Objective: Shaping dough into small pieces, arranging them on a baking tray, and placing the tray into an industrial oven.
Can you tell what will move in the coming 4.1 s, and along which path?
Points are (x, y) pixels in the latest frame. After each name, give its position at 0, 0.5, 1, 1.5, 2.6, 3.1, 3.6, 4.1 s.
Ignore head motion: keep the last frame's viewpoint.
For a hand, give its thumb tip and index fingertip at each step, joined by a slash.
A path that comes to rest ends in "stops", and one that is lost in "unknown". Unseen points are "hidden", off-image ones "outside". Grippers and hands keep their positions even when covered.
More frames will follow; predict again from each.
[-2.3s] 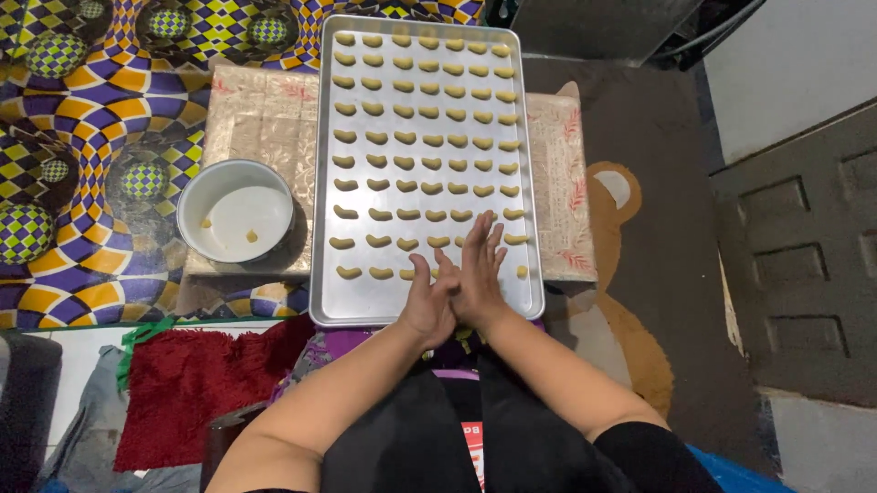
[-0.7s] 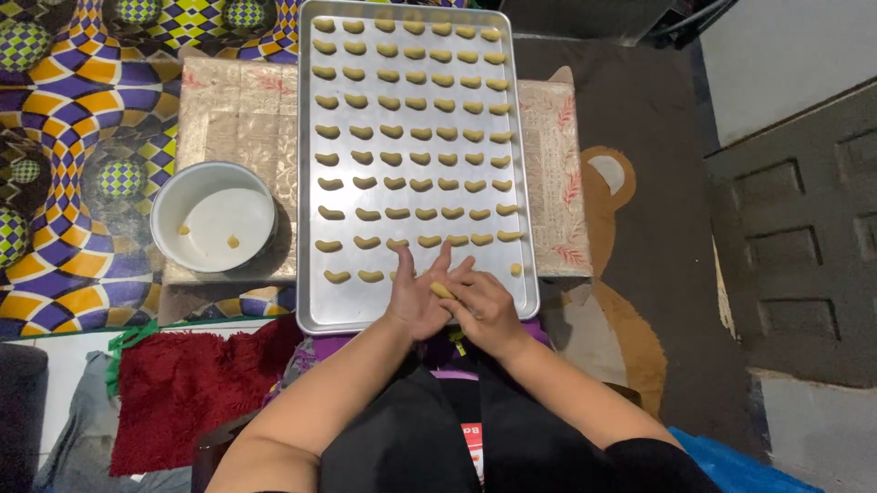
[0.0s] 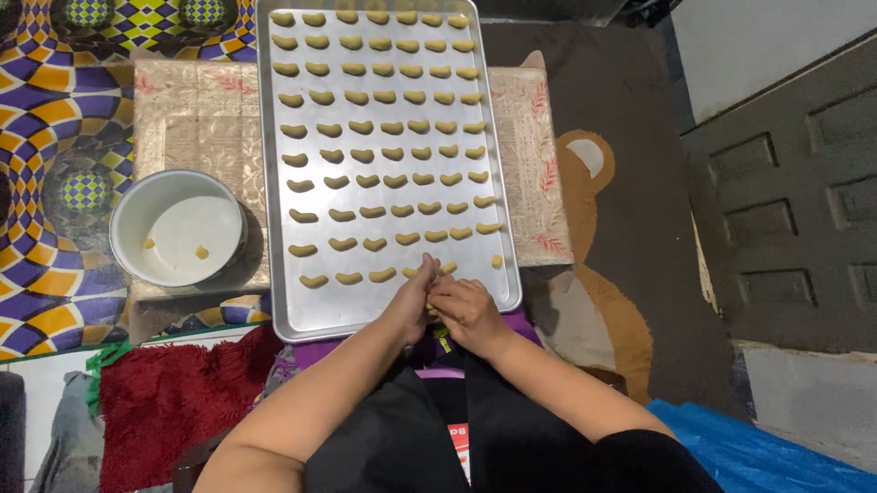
crescent-shaped dough piece: (455, 270) (472, 259) (471, 262) hidden (461, 247) stops
yellow dough piece: (496, 260) hidden hidden hidden (345, 293) (255, 296) (153, 299) (168, 287)
left hand: (421, 250)/(435, 259) (389, 236)/(406, 249) (411, 250)/(399, 243) (407, 281)/(408, 265) (305, 252)/(340, 257) (201, 263)/(231, 252) (83, 300)/(126, 255) (105, 277)/(148, 232)
right hand: (430, 302)/(427, 302) (476, 267)/(475, 258) (476, 273)/(472, 260) (445, 274)/(443, 266) (344, 300)/(337, 283) (230, 232)/(218, 224) (189, 249)/(188, 247) (212, 226)/(213, 222)

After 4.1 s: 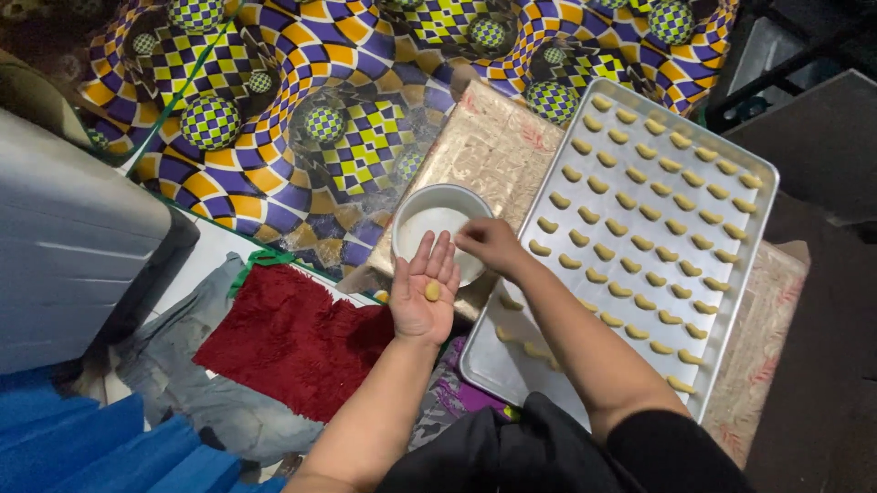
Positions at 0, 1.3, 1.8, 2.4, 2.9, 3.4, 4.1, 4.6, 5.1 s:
yellow dough piece: (432, 290) hidden hidden hidden hidden hidden hidden hidden (585, 385)
left hand: (398, 256)/(433, 232) (644, 349)/(684, 369) (641, 353)/(685, 395) (639, 357)/(682, 422) (644, 358)/(669, 368) (606, 353)/(658, 387) (635, 363)/(678, 407) (596, 445)/(657, 402) (577, 323)/(630, 362)
right hand: (457, 242)/(456, 237) (619, 393)/(683, 358) (601, 412)/(663, 362) (604, 400)/(669, 356) (583, 443)/(654, 376) (563, 467)/(630, 388) (592, 421)/(664, 377) (623, 435)/(656, 374) (662, 415)/(663, 396)

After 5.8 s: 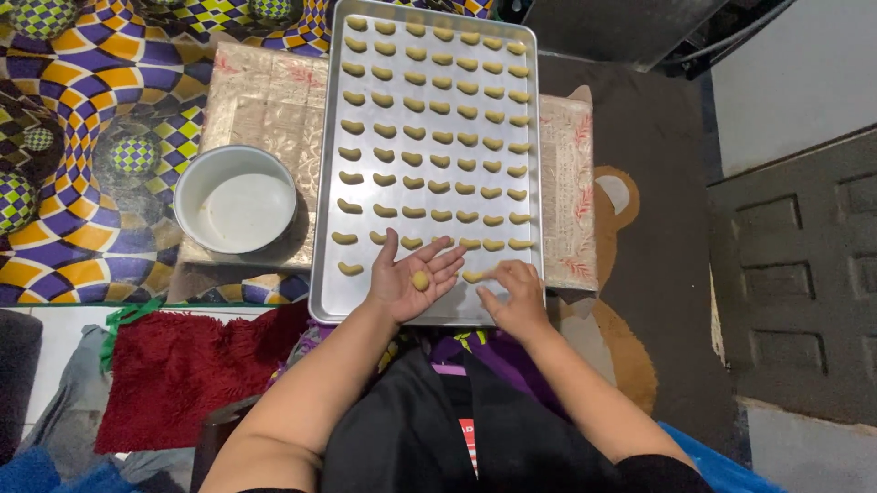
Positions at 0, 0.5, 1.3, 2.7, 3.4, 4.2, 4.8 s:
yellow dough piece: (421, 279) (430, 303) hidden hidden (437, 301) stops
left hand: (383, 227)/(448, 238) (383, 231)/(452, 245) (392, 237)/(464, 248) (396, 241)/(455, 229) (395, 241)/(459, 231) (374, 240)/(449, 238) (427, 243)/(431, 242)
right hand: (478, 290)/(487, 285) (409, 323)/(426, 244) (410, 302)/(449, 230) (403, 335)/(443, 241) (420, 306)/(466, 227) (444, 287)/(456, 257) (437, 298)/(434, 291)

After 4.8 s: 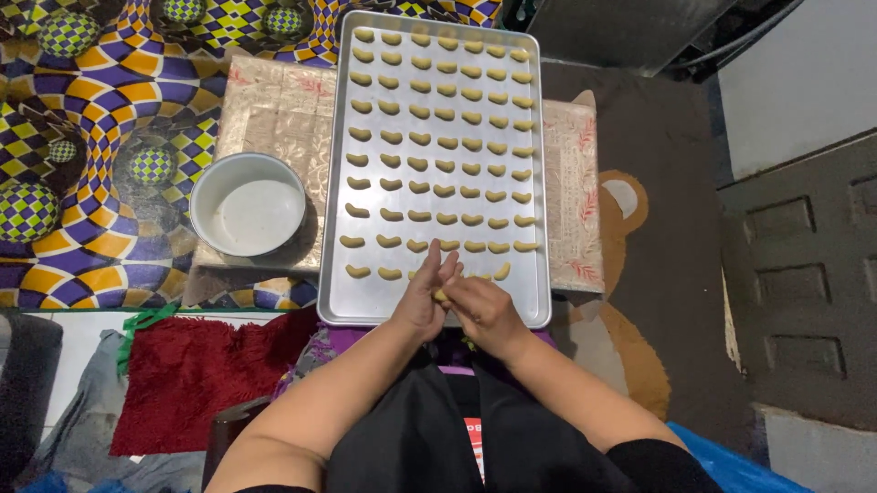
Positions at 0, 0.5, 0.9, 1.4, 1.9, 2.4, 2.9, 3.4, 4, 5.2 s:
crescent-shaped dough piece: (502, 271) (502, 271) (502, 271) (505, 269) (505, 275) (516, 278) hidden hidden (520, 279) (519, 278)
yellow dough piece: (440, 294) (451, 300) (458, 303) stops
crescent-shaped dough piece: (480, 277) (480, 277) (480, 277) (480, 277) (480, 277) (480, 277) (480, 277) (485, 279) hidden (497, 279)
crescent-shaped dough piece: hidden (452, 276) (452, 276) (452, 276) (452, 276) (452, 276) (452, 276) (452, 276) (449, 275) (472, 278)
left hand: (433, 244)/(438, 244) (449, 266)/(452, 279) (429, 255)/(422, 264) (435, 270)/(425, 271) (440, 279)/(428, 278) (443, 281)/(429, 280) (442, 279)/(429, 280) (440, 280)/(427, 279) (431, 277)/(420, 275) (423, 274)/(409, 265)
right hand: (443, 298)/(439, 292) (435, 314)/(436, 312) (458, 307)/(461, 299) (502, 285)/(499, 278) (504, 279)/(505, 276) (515, 285)/(518, 280) (507, 291)/(509, 273) (485, 288)/(490, 280) (455, 289)/(459, 276) (522, 291)/(522, 275)

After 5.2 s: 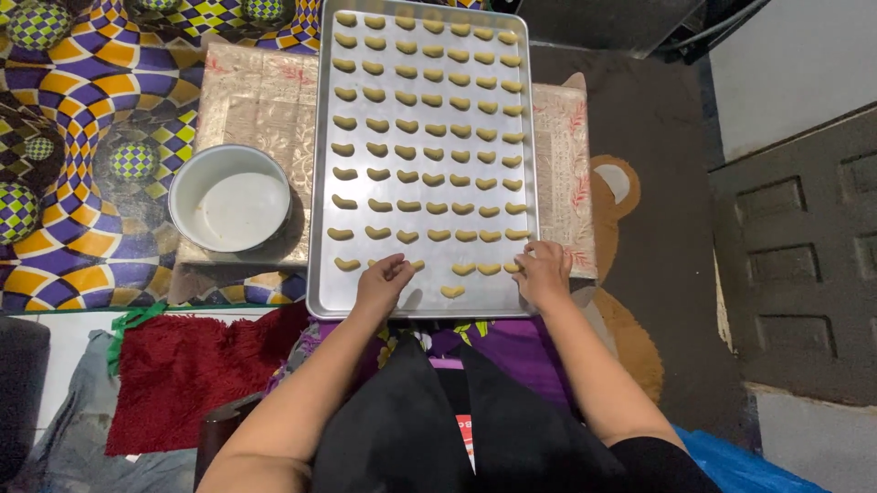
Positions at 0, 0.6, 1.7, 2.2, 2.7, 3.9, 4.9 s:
yellow dough piece: (452, 292) (452, 292) (452, 292) (441, 273) (437, 268) (444, 268) (444, 268)
left hand: (414, 266)/(401, 257) (412, 268)/(398, 257) (399, 276)/(396, 257) (410, 275)/(408, 268) (397, 283)/(393, 257) (343, 274)/(346, 268) (351, 281)/(349, 258)
right hand: (516, 279)/(515, 264) (495, 281)/(497, 263) (464, 294)/(461, 282) (445, 281)/(447, 273) (438, 284)/(438, 265) (381, 278)/(382, 270) (417, 281)/(420, 258)

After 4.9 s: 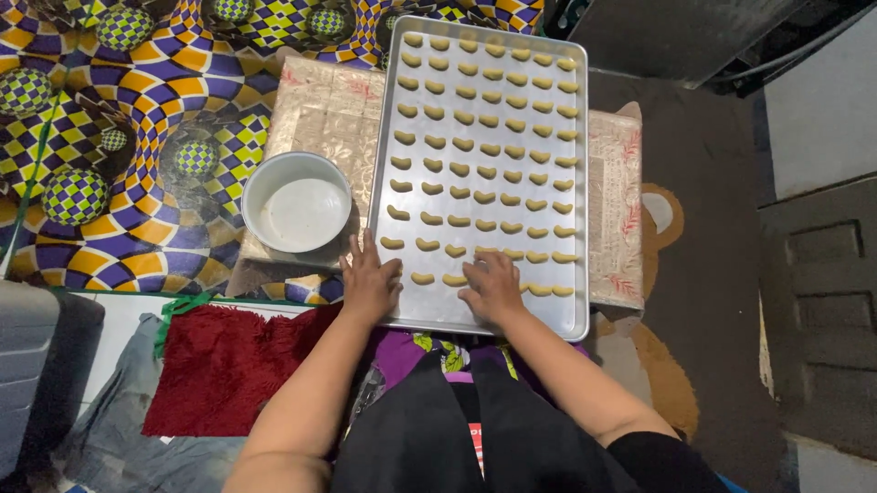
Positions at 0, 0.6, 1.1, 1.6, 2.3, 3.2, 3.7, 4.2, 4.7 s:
left hand: (399, 287)/(399, 266) (422, 288)/(423, 272) (398, 272)/(393, 246) (383, 265)/(371, 233) (378, 265)/(367, 233) (377, 264)/(366, 237) (376, 263)/(361, 236) stops
right hand: (461, 293)/(466, 271) (538, 302)/(544, 289) (543, 298)/(559, 276) (557, 274)/(591, 257) (558, 262)/(592, 255) (566, 259)/(595, 254) stops

